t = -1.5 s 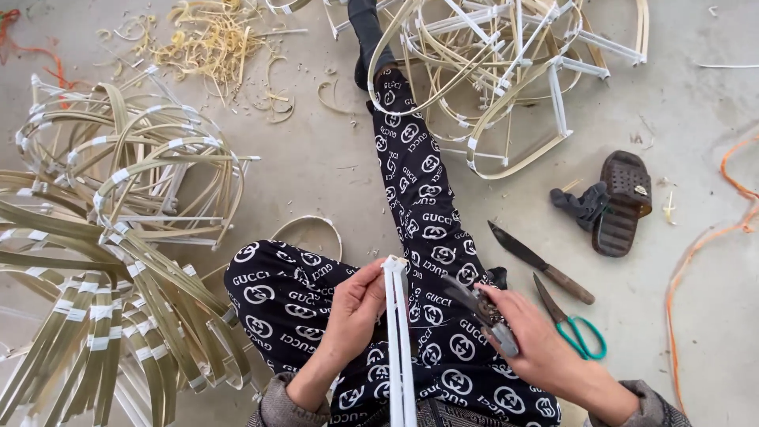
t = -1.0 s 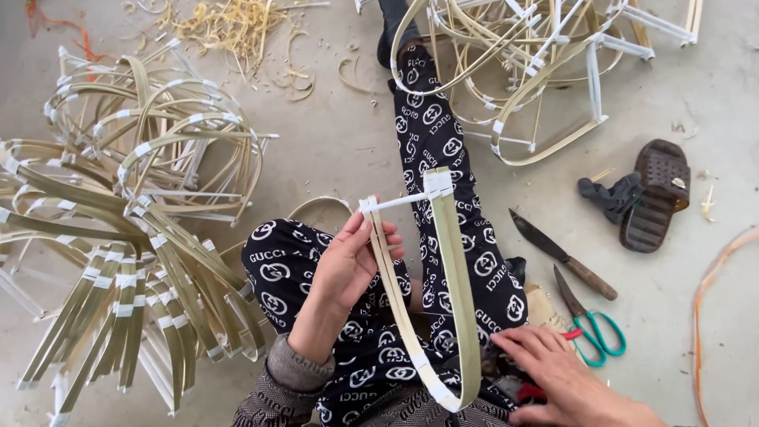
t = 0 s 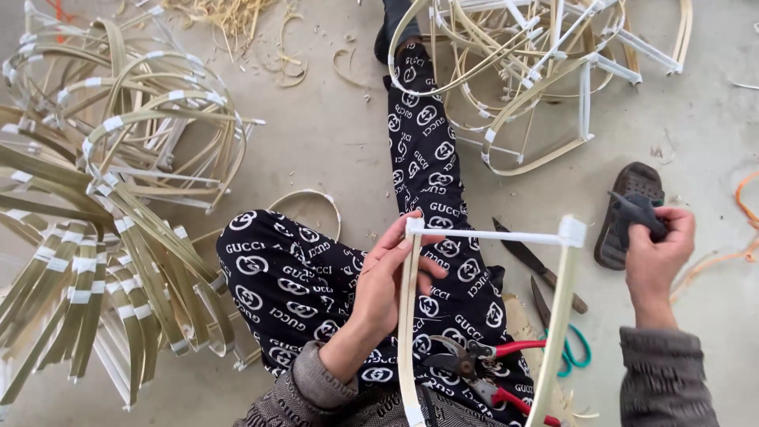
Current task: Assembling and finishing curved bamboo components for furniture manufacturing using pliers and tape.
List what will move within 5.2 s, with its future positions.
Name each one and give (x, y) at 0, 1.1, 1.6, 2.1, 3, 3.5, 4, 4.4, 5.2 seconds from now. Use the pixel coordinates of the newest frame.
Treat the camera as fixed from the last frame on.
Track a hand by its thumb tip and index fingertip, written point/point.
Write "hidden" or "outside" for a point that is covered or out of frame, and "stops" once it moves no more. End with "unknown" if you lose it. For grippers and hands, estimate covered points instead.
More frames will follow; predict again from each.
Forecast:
U-shaped bamboo frame with white taped crossbar: (486, 326) (489, 340) (411, 253) (490, 249) (439, 256) (412, 292) (408, 303) (394, 296) (421, 281)
dark grey cloth glove: (638, 216) (439, 420) (451, 258) (445, 249) (476, 240) (417, 240) (415, 232) (427, 242) (481, 205)
left hand: (405, 240)/(417, 212) (380, 253)/(396, 222) (370, 296)/(343, 245) (412, 289)/(415, 265) (417, 326)/(429, 314) (406, 292)/(424, 289) (393, 303)/(409, 289) (392, 307)/(404, 301) (405, 315)/(423, 300)
right hand: (631, 222)/(643, 217) (457, 405)/(437, 398) (446, 284)/(462, 240) (429, 270)/(434, 245) (439, 242)/(449, 225) (419, 267)/(420, 255) (414, 264)/(411, 256) (414, 259)/(403, 259) (470, 209)/(462, 208)

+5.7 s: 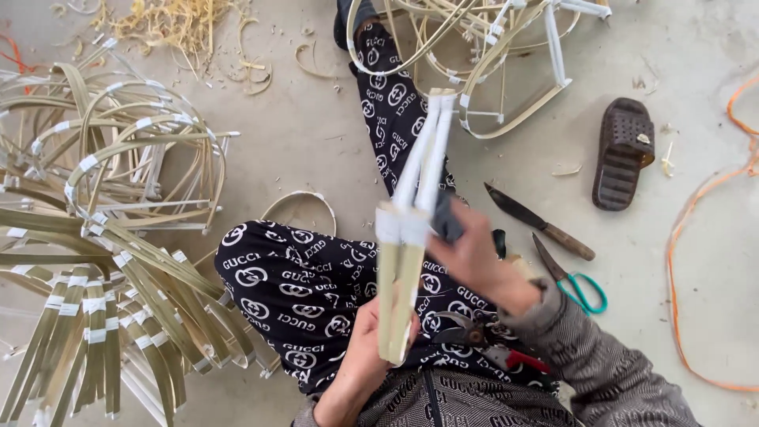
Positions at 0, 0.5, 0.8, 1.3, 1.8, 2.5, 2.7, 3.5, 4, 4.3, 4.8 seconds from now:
U-shaped bamboo frame with white taped crossbar: (410, 231) (334, 230) (322, 145) (429, 218) (425, 205) (426, 186) (401, 182) (455, 202) (404, 219) (444, 103) hidden
dark grey cloth glove: (444, 217) (459, 194) (444, 235) (416, 228) (427, 219) (406, 211) (431, 212) (444, 200) (463, 173) (520, 108) (635, 152)
left hand: (408, 309)/(420, 289) (302, 236)/(330, 228) (293, 269)/(309, 257) (380, 313)/(392, 305) (368, 310)/(379, 300) (390, 297)/(397, 289) (359, 291)/(369, 284) (409, 312)/(416, 305) (359, 274)/(376, 274) (313, 203)/(306, 180) (335, 201)/(336, 200)
right hand: (419, 228)/(419, 218) (450, 211)/(442, 200) (434, 238)/(421, 222) (388, 237)/(387, 238) (407, 227)/(402, 220) (402, 236)/(401, 219) (415, 229)/(417, 233) (415, 209)/(422, 204) (441, 187)/(444, 191) (493, 115)/(490, 118) (606, 160)/(615, 160)

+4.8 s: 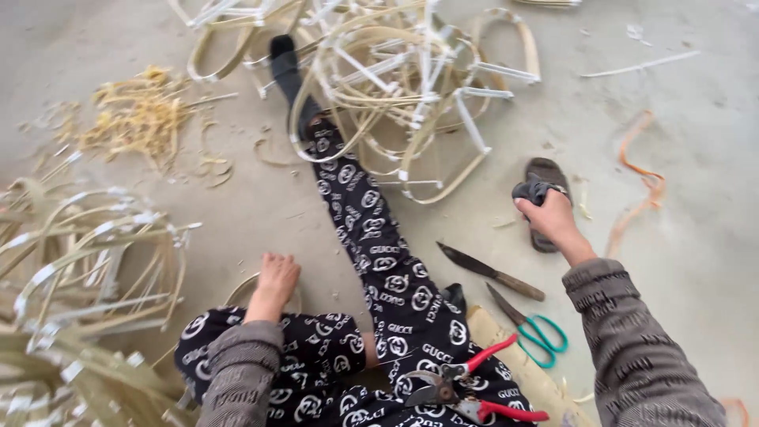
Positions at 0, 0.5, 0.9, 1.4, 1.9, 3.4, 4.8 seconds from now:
U-shaped bamboo frame with white taped crossbar: (255, 291) (253, 265) (335, 204) (309, 295) (274, 363) (356, 404) (273, 371)
red-handled pruning shears: (465, 389) (465, 389) (465, 389) (465, 389) (469, 392) (420, 357) (418, 303)
dark grey cloth glove: (536, 192) (554, 213) stops
left hand: (290, 277)/(292, 275) (201, 247)/(202, 247) (262, 317)/(246, 299) (289, 360)/(264, 333) (256, 298)/(250, 275) (370, 366)/(381, 344) (235, 357)/(224, 323)
right hand: (517, 202)/(525, 201) (515, 216)/(520, 204) (403, 249)/(387, 239) (393, 258)/(382, 267) (423, 378)/(407, 330) (429, 373)/(401, 320) (404, 340)/(391, 316)

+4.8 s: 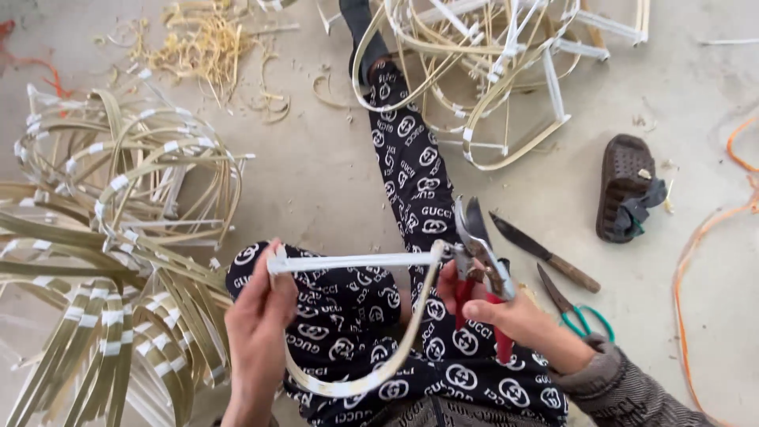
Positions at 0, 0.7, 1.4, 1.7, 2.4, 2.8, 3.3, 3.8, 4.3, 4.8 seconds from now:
U-shaped bamboo frame with white taped crossbar: (356, 314) (402, 346) (324, 348) (375, 319) (414, 319) (440, 315) (431, 333) (422, 334) (393, 247) (455, 211)
red-handled pruning shears: (480, 270) (445, 294) (479, 289) (479, 351) (481, 341) stops
dark grey cloth glove: (638, 210) (638, 210) (638, 210) (638, 210) (630, 193) (575, 203) (362, 273) (423, 404) (563, 211) (490, 191)
left hand: (290, 284)/(282, 250) (408, 307)/(415, 286) (321, 260)/(336, 255) (319, 247)/(327, 221) (361, 236)/(381, 231) (375, 228)/(384, 213) (319, 245)/(370, 229) (321, 249)/(360, 230) (340, 230)/(332, 197) (460, 198)/(455, 167)
right hand: (457, 304)/(446, 278) (421, 320)/(417, 294) (471, 321)/(475, 263) (498, 385)/(479, 309) (617, 208)/(643, 182) (565, 210)/(574, 188) (375, 293)/(362, 267) (441, 396)/(425, 389) (575, 215)/(565, 196) (488, 207)/(489, 186)

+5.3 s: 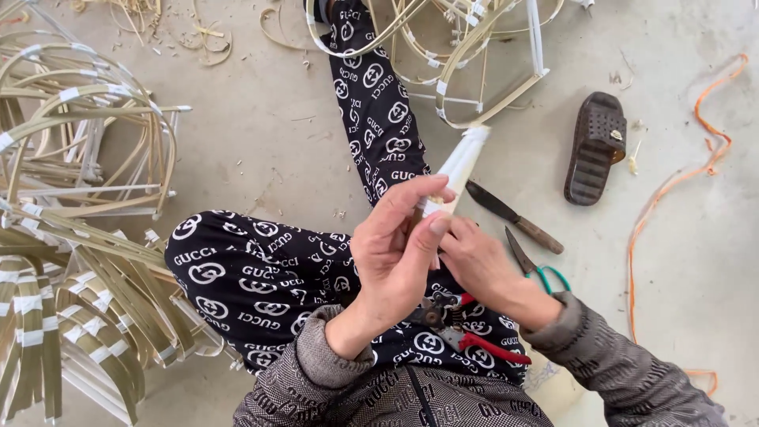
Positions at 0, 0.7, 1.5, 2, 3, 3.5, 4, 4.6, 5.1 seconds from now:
U-shaped bamboo frame with white taped crossbar: (451, 184) (478, 166) (486, 192) (463, 195) (366, 187) (420, 293) (366, 232) (367, 218) (387, 243)
dark grey cloth glove: (463, 191) (457, 220) (478, 224) (447, 251) (575, 176) stops
wooden-handled knife: (515, 218) (515, 218) (515, 218) (515, 218) (515, 218) (515, 218) (492, 204) (552, 272) (450, 372)
left hand: (439, 216)/(439, 182) (445, 229)/(446, 199) (423, 291)/(426, 262) (419, 277)/(410, 236) (320, 214)/(292, 178) (368, 284)/(391, 276) (332, 260)/(339, 248) (337, 267)/(348, 248) (363, 291)/(378, 284)
right hand: (441, 250)/(431, 232) (464, 221)/(458, 202) (459, 233)/(455, 219) (447, 255)/(440, 248) (432, 313)/(411, 261) (504, 193)/(493, 151) (480, 190)/(492, 178) (528, 219)/(501, 199) (401, 328)/(381, 296)

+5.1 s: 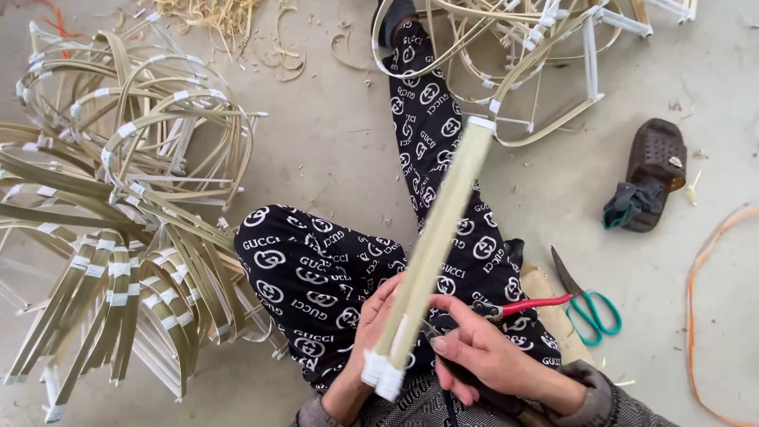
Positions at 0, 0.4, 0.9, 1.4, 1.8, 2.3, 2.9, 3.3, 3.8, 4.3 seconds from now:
U-shaped bamboo frame with white taped crossbar: (429, 255) (478, 296) (464, 320) (555, 347) (516, 333) (503, 328) (519, 334) (469, 324) (449, 332) (457, 347)
wooden-handled knife: (486, 389) (457, 382) (453, 321) (428, 362) (467, 368) (436, 382) (435, 374) (427, 345) (485, 391) (504, 372)
left hand: (404, 299)/(418, 294) (403, 292)/(429, 288) (386, 317)/(407, 320) (407, 310)/(429, 311) (386, 314)/(408, 317) (391, 317)/(411, 323) (395, 307)/(416, 312) (385, 320)/(406, 324) (379, 330)/(400, 335) (372, 334)/(391, 339)
right hand: (439, 338)/(420, 305) (435, 351)/(423, 312) (460, 336)/(448, 306) (429, 363)/(418, 322) (449, 339)/(441, 312) (432, 350)/(422, 316) (419, 357)/(409, 318) (423, 355)/(414, 322) (446, 336)/(435, 323) (454, 321)/(440, 312)

